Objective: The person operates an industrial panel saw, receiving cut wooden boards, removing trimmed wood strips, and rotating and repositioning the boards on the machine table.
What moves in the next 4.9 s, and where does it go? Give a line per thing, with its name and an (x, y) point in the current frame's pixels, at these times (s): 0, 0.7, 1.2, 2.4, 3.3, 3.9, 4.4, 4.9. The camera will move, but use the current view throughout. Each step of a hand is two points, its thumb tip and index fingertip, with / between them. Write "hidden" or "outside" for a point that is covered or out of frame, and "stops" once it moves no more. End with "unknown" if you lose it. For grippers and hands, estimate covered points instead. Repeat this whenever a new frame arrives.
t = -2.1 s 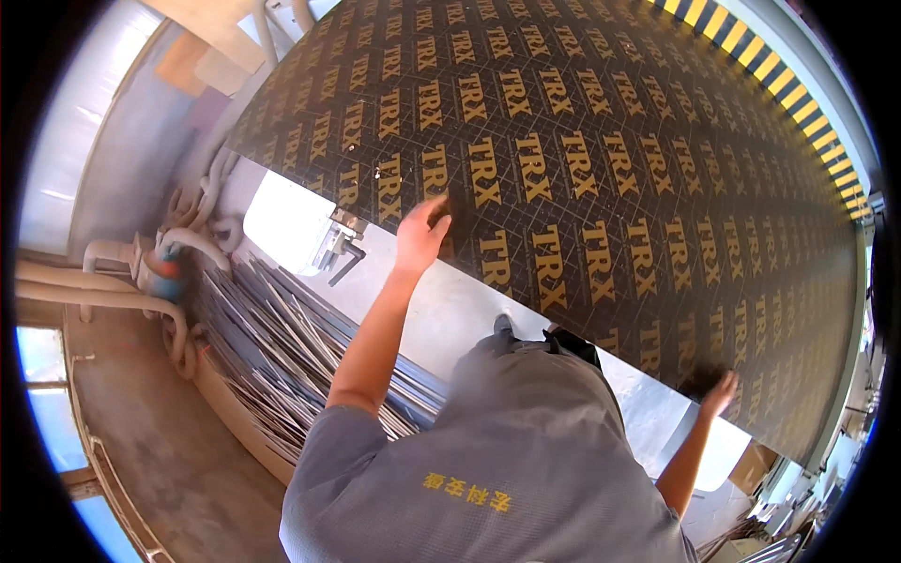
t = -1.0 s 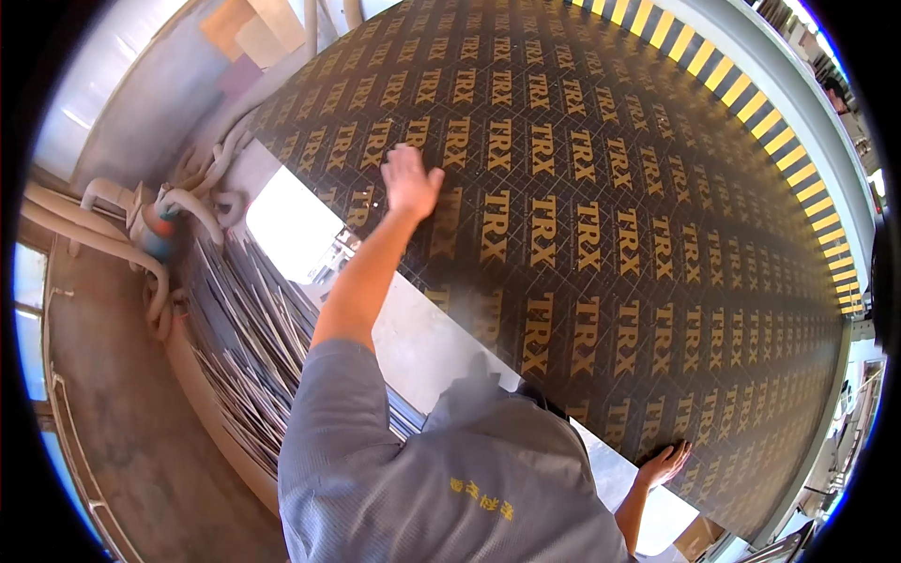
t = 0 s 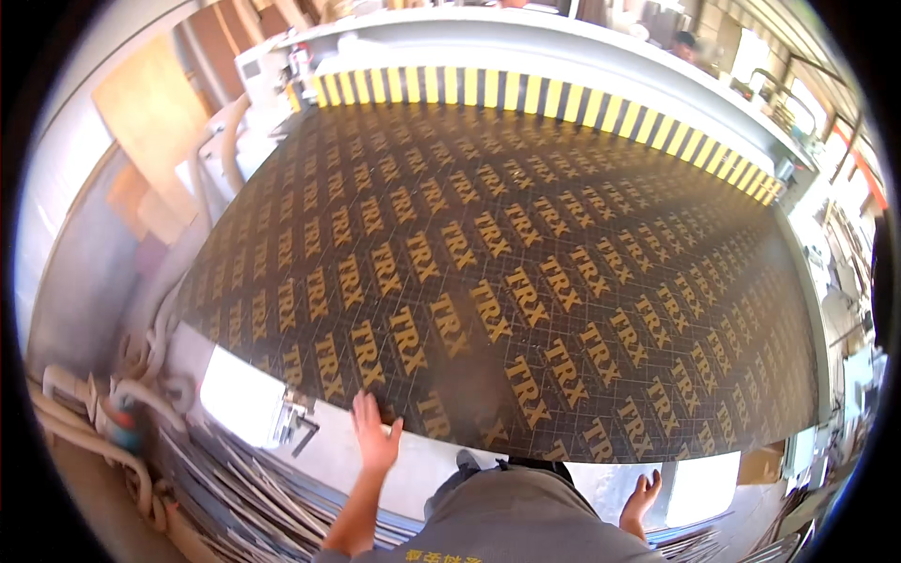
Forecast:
large dark TRX-printed plywood board: (500, 246) (560, 250) (604, 275) (593, 240) (674, 257) (642, 287) (694, 207) (694, 207)
left hand: (393, 419)/(362, 398) (389, 405)/(398, 399) (386, 401)/(393, 397) (386, 389)/(372, 374) (400, 387)/(383, 371) (415, 282)/(400, 271) (606, 313)/(614, 293) (700, 504)/(715, 491)
right hand: (644, 474)/(654, 465) (640, 436)/(631, 429) (636, 431)/(632, 424) (667, 451)/(650, 447) (665, 443)/(647, 451) (661, 342)/(656, 361) (533, 557)/(536, 562) outside

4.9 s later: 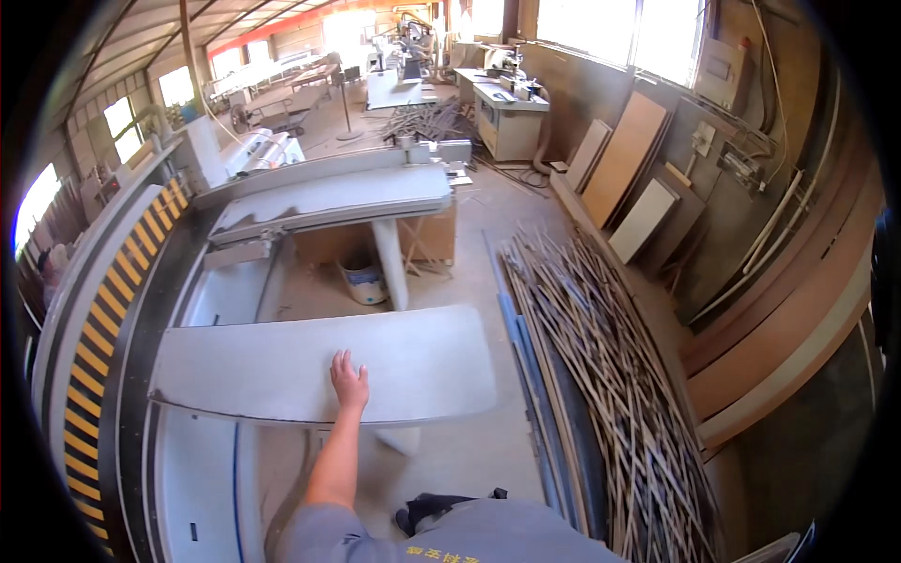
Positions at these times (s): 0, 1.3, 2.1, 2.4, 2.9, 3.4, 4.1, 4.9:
large dark TRX-printed plywood board: (101, 413) (101, 413) (101, 413) (101, 413) (101, 413) (101, 413) (162, 267) (170, 240)
left hand: (364, 368)/(349, 351) (403, 313)/(402, 321) (315, 342)/(300, 344) (257, 340)/(240, 338) (196, 345)/(182, 345) (149, 350)/(140, 358) (160, 283)/(154, 293) (184, 235)/(176, 243)
right hand: (576, 535)/(582, 539) (505, 274)/(512, 278) (326, 237)/(321, 239) (292, 225)/(286, 222) (254, 227)/(251, 216) (261, 223)/(265, 211) (256, 223)/(257, 210) (250, 229)/(255, 214)

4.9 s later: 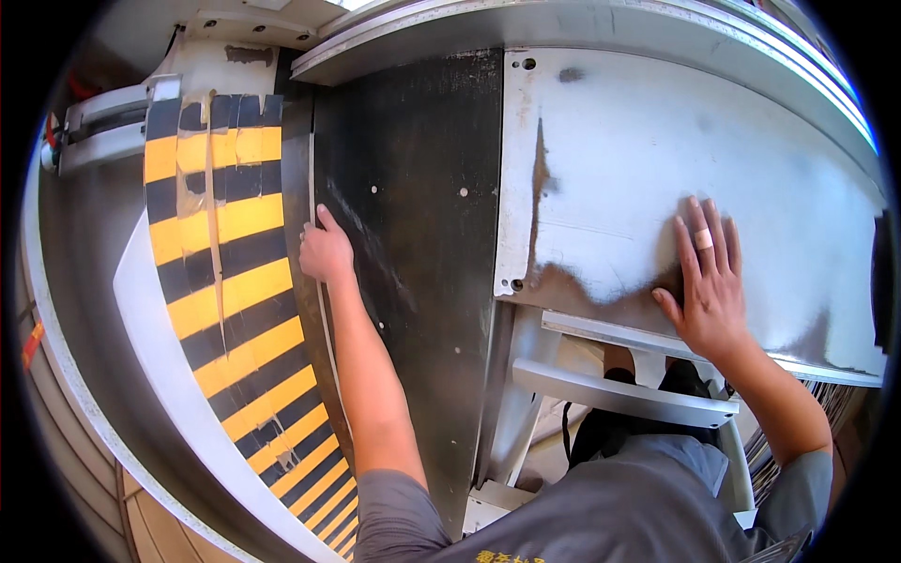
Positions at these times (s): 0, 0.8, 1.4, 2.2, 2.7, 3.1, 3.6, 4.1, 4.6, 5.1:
large dark TRX-printed plywood board: (310, 303) (301, 260) (336, 410) (336, 410) (336, 410) (336, 410) (336, 410) (336, 410) (336, 410) hidden
left hand: (322, 207)/(311, 227) (325, 155)/(310, 177) (439, 305)/(408, 290) (418, 422)/(402, 418) (432, 421)/(414, 415) (449, 420)/(427, 414) unknown
right hand: (665, 289)/(682, 216) (666, 294)/(684, 220) (660, 268)/(684, 206) unknown

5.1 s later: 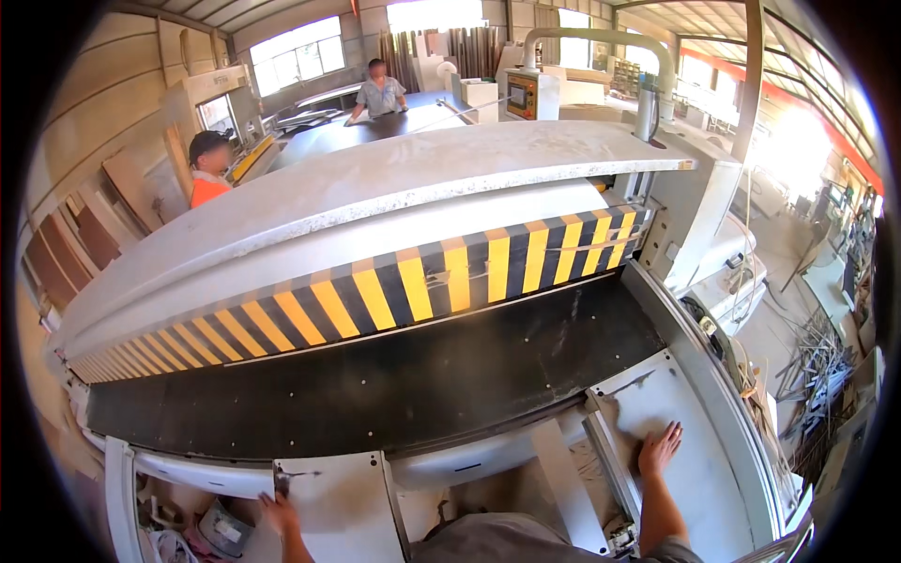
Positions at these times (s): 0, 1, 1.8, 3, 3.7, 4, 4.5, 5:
left hand: (283, 487)/(272, 485) (273, 472)/(281, 490) (280, 472)/(287, 487) (273, 469)/(281, 484) (267, 469)/(274, 487) (266, 468)/(274, 488) (267, 470)/(270, 488) (269, 482)/(257, 470)
right hand: (652, 435)/(675, 422) (656, 421)/(677, 423) (660, 419)/(683, 421) (668, 409)/(689, 415) (662, 419)/(685, 421) unknown

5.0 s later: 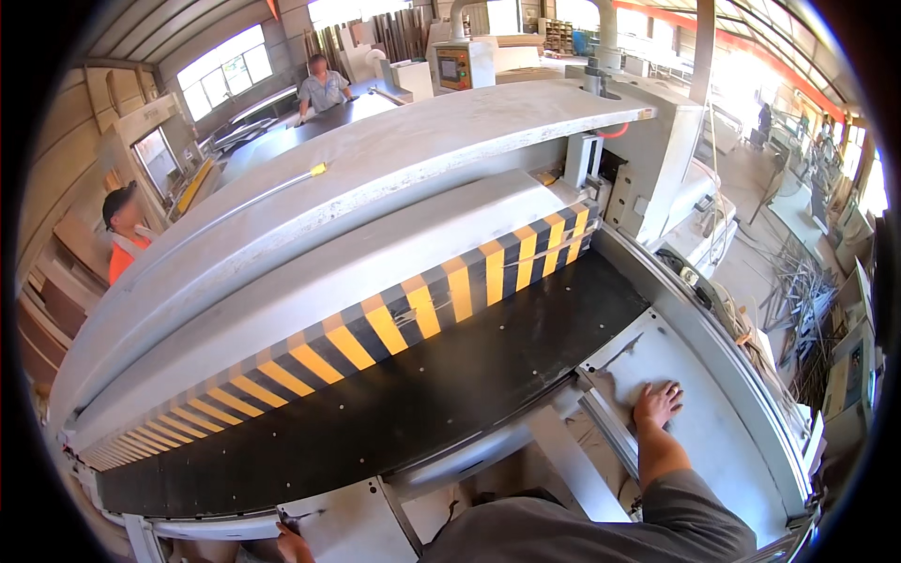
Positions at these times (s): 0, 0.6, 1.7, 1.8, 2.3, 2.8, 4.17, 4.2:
left hand: (288, 529)/(273, 520) (292, 527)/(276, 528) (297, 494)/(281, 490) (297, 494)/(281, 490) (293, 502)/(278, 497) (280, 522)/(266, 515) (449, 388)/(446, 372) (452, 384)/(449, 368)

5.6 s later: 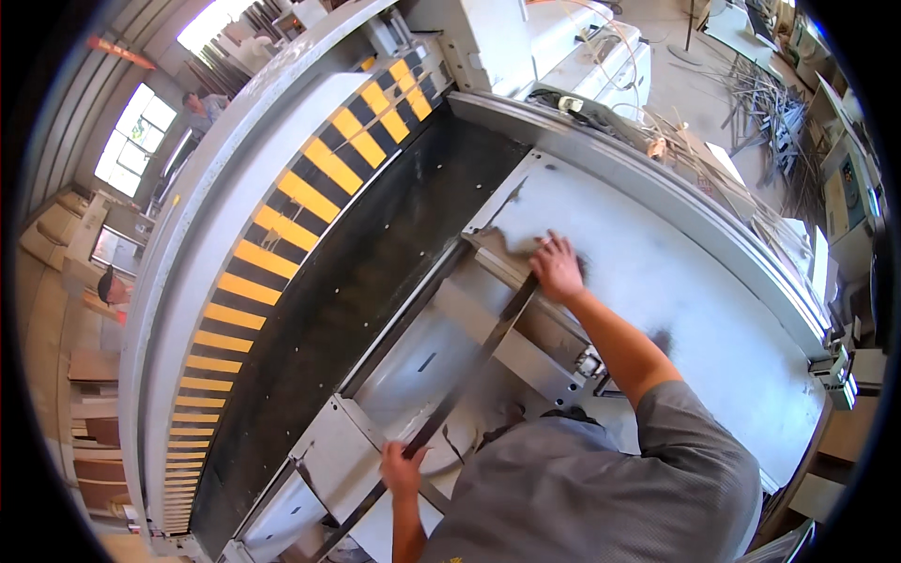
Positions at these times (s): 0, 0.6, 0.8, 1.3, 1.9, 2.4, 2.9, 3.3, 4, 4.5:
long thin dark plywood strip: (443, 408) (351, 385) (669, 137) hidden hidden hidden hidden hidden hidden hidden
left hand: (422, 449)/(404, 447) outside (487, 497)/(565, 507) (387, 457)/(371, 446) (415, 509)/(398, 504) outside outside outside outside (377, 460)/(352, 449)
right hand: (535, 265)/(538, 256) (517, 422)/(510, 405) (596, 381)/(591, 362) (810, 224)/(828, 230) (730, 409)/(750, 387) (739, 404)/(756, 380) (675, 499)/(687, 484) outside/(634, 562) (663, 399)/(669, 375) (645, 313)/(659, 281)

